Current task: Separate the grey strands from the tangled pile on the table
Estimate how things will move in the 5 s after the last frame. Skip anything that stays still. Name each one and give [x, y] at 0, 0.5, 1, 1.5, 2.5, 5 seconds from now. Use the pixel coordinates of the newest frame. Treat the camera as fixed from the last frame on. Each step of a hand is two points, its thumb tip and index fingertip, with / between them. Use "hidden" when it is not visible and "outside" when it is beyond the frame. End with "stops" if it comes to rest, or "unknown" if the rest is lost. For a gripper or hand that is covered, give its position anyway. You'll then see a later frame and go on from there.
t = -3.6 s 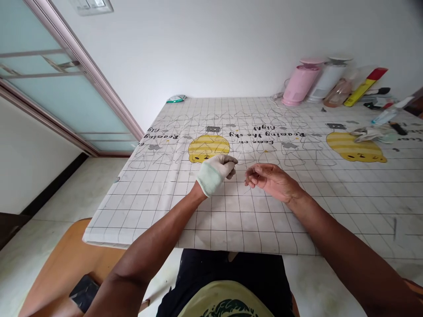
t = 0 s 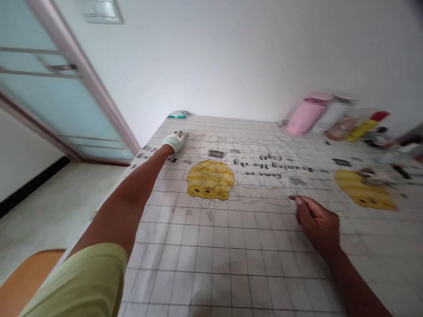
tangled pile of grey strands: [254, 167] [267, 181] [274, 191] [282, 203] stops
thin grey strand: [291, 197] [311, 197] [324, 200] [284, 191] [217, 218] hidden
left hand: [187, 138]/[186, 136] [249, 152]/[252, 148] unknown
right hand: [298, 202]/[292, 199] [320, 203]/[309, 197] [334, 202]/[314, 197] [286, 199]/[277, 197] [229, 238]/[217, 221] unknown

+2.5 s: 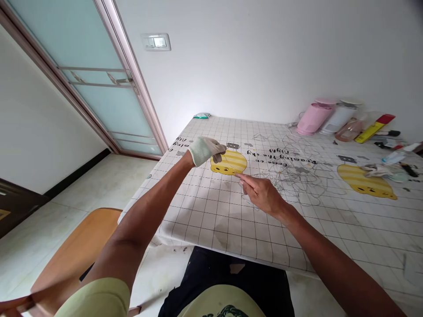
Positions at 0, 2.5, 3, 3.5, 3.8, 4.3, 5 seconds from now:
tangled pile of grey strands: [296, 176] [296, 176] [296, 176] [296, 176] [296, 176] [272, 189] [273, 188]

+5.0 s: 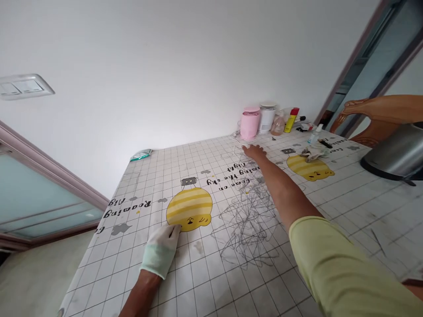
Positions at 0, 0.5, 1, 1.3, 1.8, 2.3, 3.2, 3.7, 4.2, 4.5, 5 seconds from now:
tangled pile of grey strands: [250, 220] [252, 221] [281, 234] [276, 223] [274, 226] [281, 242] [295, 270] stops
thin grey strand: hidden hidden hidden hidden hidden hidden hidden hidden [206, 216] [202, 219] [203, 226]
left hand: [177, 226]/[178, 236] [178, 226]/[178, 234] [179, 227]/[178, 232] [178, 226]/[177, 233] [178, 226]/[178, 233] [177, 226]/[178, 232] [177, 226]/[178, 231] [171, 223]/[176, 221] [196, 216]/[201, 212] [186, 217]/[192, 215] [182, 222]/[188, 217]
right hand: [241, 146]/[249, 146] [235, 177]/[232, 171] [281, 183]/[276, 179] [272, 167]/[273, 164] [265, 170]/[267, 167] [259, 179]/[256, 174] [255, 175]/[256, 172] [250, 171]/[249, 171] [211, 219]/[214, 219] [212, 220]/[207, 219] [209, 228]/[209, 229]

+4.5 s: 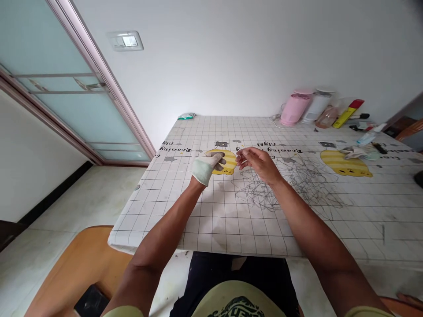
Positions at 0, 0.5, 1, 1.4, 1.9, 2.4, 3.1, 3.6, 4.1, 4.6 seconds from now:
thin grey strand: [233, 157] [232, 162] [240, 161] [236, 160] [229, 164] [230, 170] [228, 179] [226, 174] [229, 171] [229, 170]
left hand: [222, 154]/[225, 156] [219, 155]/[222, 157] [229, 170]/[234, 169] [220, 160]/[223, 159] [216, 159]/[221, 159] [218, 164]/[221, 168] [216, 169]/[218, 174] [216, 164]/[218, 167] [213, 166]/[219, 165] [205, 153]/[210, 152]
right hand: [243, 153]/[238, 157] [238, 161]/[236, 165] [246, 157]/[244, 163] [242, 158]/[241, 166] [236, 163]/[230, 168] [234, 176]/[242, 184] [232, 185]/[246, 189] [231, 179]/[229, 183] [235, 175]/[238, 183] [233, 173]/[235, 181]

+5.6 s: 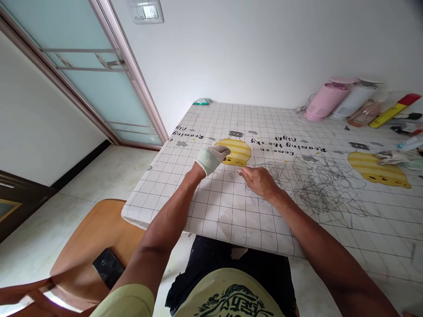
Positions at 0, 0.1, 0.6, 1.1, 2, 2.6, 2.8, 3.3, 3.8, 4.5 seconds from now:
thin grey strand: [237, 166] [236, 165] [237, 163] [237, 162] [239, 166] [243, 162] [241, 164] [240, 152] [211, 130] [205, 122]
left hand: [228, 151]/[230, 154] [228, 151]/[231, 154] [234, 155]/[234, 161] [236, 156]/[237, 161] [225, 147]/[228, 152] [227, 148]/[228, 153] [228, 150]/[229, 156] [199, 135]/[207, 137] [237, 178]/[237, 182] [243, 186]/[239, 187]
right hand: [238, 171]/[244, 180] [238, 170]/[242, 179] [239, 164]/[240, 173] [239, 163]/[233, 166] [243, 171]/[241, 176] [246, 167]/[245, 173] [242, 169]/[244, 174] [241, 155]/[243, 161] [211, 126]/[212, 127] [204, 117]/[206, 119]

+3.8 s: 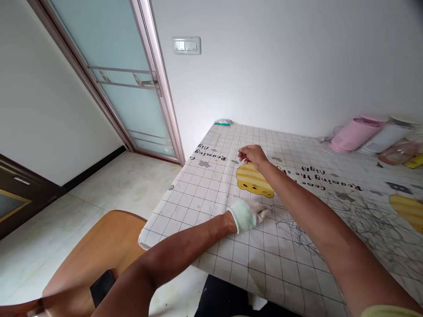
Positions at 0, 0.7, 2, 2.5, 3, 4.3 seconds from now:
thin grey strand: [239, 154] [227, 143] [286, 174] [309, 196] [314, 199] [326, 197]
left hand: [269, 212]/[266, 217] [273, 222]/[266, 221] [256, 196]/[257, 201] [256, 192]/[254, 200] [255, 191]/[252, 198] [305, 190]/[299, 182]
right hand: [238, 151]/[240, 152] [227, 138]/[229, 140] [286, 183]/[288, 181] [308, 200]/[312, 200] [317, 204]/[315, 202] [349, 203]/[346, 201]

